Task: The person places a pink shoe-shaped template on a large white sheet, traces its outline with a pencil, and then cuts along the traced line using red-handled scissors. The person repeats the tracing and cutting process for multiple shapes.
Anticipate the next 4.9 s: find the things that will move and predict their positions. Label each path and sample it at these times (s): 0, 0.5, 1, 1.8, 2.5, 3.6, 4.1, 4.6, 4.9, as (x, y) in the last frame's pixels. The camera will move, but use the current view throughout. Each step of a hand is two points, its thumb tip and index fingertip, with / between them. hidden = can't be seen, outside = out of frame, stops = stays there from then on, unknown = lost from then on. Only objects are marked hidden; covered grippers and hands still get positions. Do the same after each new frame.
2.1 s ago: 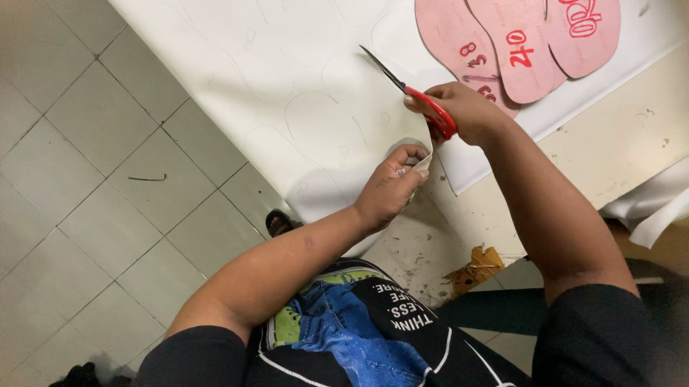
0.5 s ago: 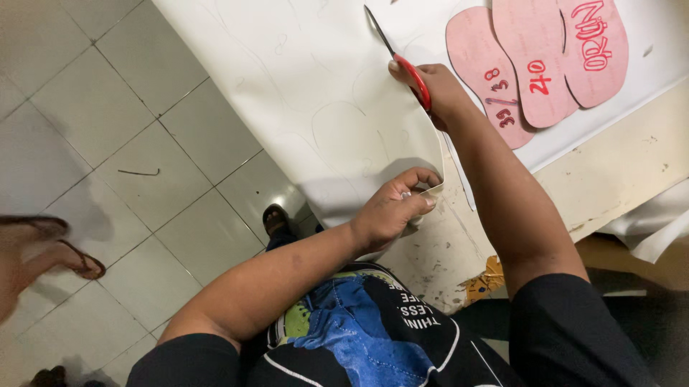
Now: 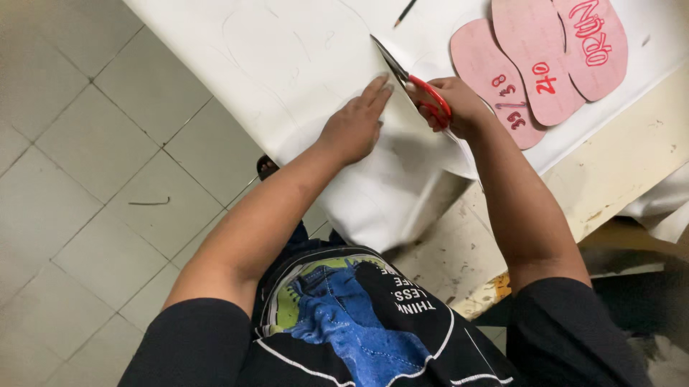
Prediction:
red-handled scissors: (415, 81) (419, 82) (419, 75) (424, 61) (413, 43) (375, 4) outside outside outside
large white sheet with pencil outlines: (344, 91) (326, 29) (357, 31) (361, 29) (365, 31) (370, 14) (377, 10) outside outside
left hand: (378, 128)/(388, 91) (380, 111)/(391, 90) (394, 113)/(402, 104) (403, 93)/(404, 85) (401, 94)/(408, 91) (398, 97)/(402, 92) (371, 66)/(377, 60) (363, 44)/(364, 42) (365, 46)/(368, 42)
right hand: (408, 85)/(421, 105) (416, 85)/(420, 101) (418, 78)/(420, 97) (422, 67)/(425, 85) (411, 48)/(418, 68) (366, 3)/(381, 37) outside/(372, 33) outside/(370, 34) outside/(351, 16)

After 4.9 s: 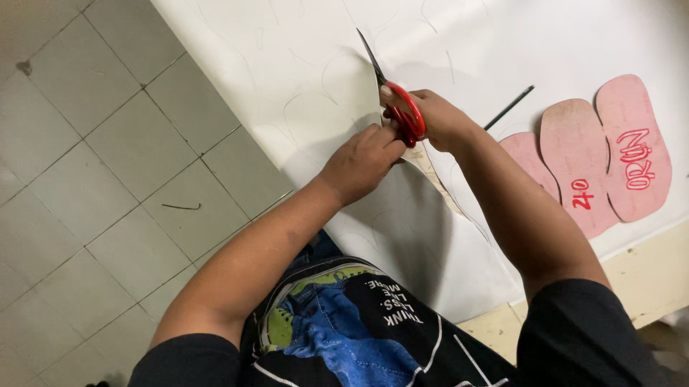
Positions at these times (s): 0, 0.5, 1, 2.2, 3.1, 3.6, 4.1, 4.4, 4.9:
red-handled scissors: (393, 88) (389, 86) (393, 96) (411, 90) (375, 68) (378, 68) (368, 30) (363, 20) (369, 11)
large white sheet with pencil outlines: (420, 113) (417, 110) (411, 117) (371, 35) (363, 22) (363, 25) (362, 12) (359, 7) (361, 3)
left hand: (395, 157)/(400, 153) (390, 160)/(396, 155) (362, 153)/(367, 95) (358, 102)/(368, 86) (350, 103)/(365, 91) (340, 80)/(348, 69) (333, 51)/(339, 50) (332, 46)/(339, 47) (317, 35)/(323, 33)
right hand: (383, 86)/(386, 116) (380, 85)/(386, 114) (384, 98)/(395, 126) (410, 95)/(411, 116) (367, 67)/(371, 92) (371, 75)/(377, 94) (362, 29)/(362, 62) (358, 17)/(358, 52) (366, 18)/(374, 40)

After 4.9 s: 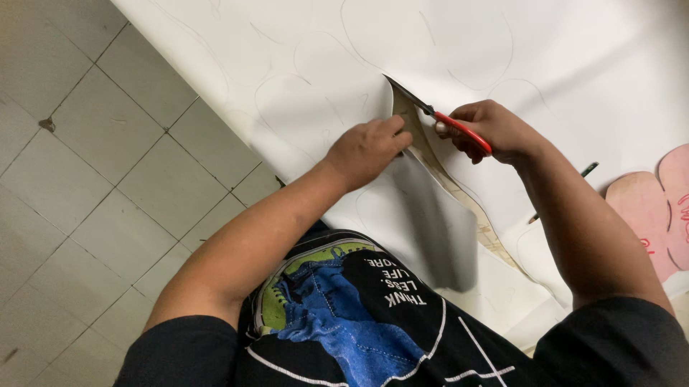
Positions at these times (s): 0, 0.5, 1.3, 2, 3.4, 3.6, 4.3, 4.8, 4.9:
red-handled scissors: (437, 115) (418, 96) (410, 93) (397, 84) (398, 99) (384, 85) (384, 83) (363, 55) (362, 54)
large white sheet with pencil outlines: (436, 118) (440, 113) (435, 109) (445, 105) (390, 51) (389, 47) (381, 37) (376, 27) (376, 29)
left hand: (392, 147)/(398, 145) (392, 144)/(395, 141) (390, 152)/(397, 149) (367, 111)/(378, 102) (352, 101)/(362, 102) (351, 103)/(357, 103) (349, 104)/(356, 102) (341, 104)/(351, 100) (342, 106)/(347, 103)
right hand: (437, 125)/(440, 137) (416, 101)/(423, 126) (404, 98)/(415, 118) (391, 92)/(401, 113) (398, 102)/(391, 120) (384, 88)/(379, 113) (379, 91)/(385, 111) (358, 56)/(359, 82) (357, 56)/(359, 81)

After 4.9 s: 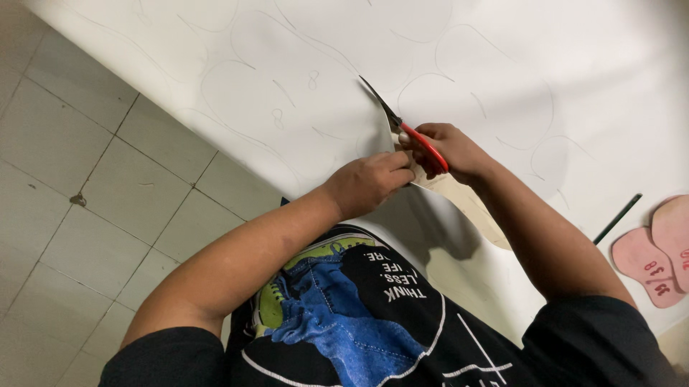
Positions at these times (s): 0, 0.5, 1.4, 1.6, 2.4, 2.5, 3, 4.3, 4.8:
red-handled scissors: (406, 128) (397, 109) (382, 80) (375, 72) (349, 54) (353, 56) (372, 60) (358, 68) (337, 53)
large white sheet with pencil outlines: (425, 118) (423, 111) (413, 103) (414, 105) (414, 96) (418, 93) (428, 103) (391, 49) (387, 30)
left hand: (404, 182)/(408, 178) (373, 143)/(382, 143) (372, 151)/(379, 144) (369, 152)/(378, 144) (376, 157)/(388, 148) (378, 149)/(387, 137) (343, 104)/(351, 66) (313, 82)/(322, 71) (305, 73)/(315, 71)
right hand: (404, 133)/(403, 147) (397, 115)/(397, 132) (382, 84)/(391, 102) (374, 78)/(383, 94) (342, 56)/(361, 81) (347, 60)/(366, 81) (383, 70)/(383, 77) (361, 77)/(360, 91) (331, 60)/(342, 79)

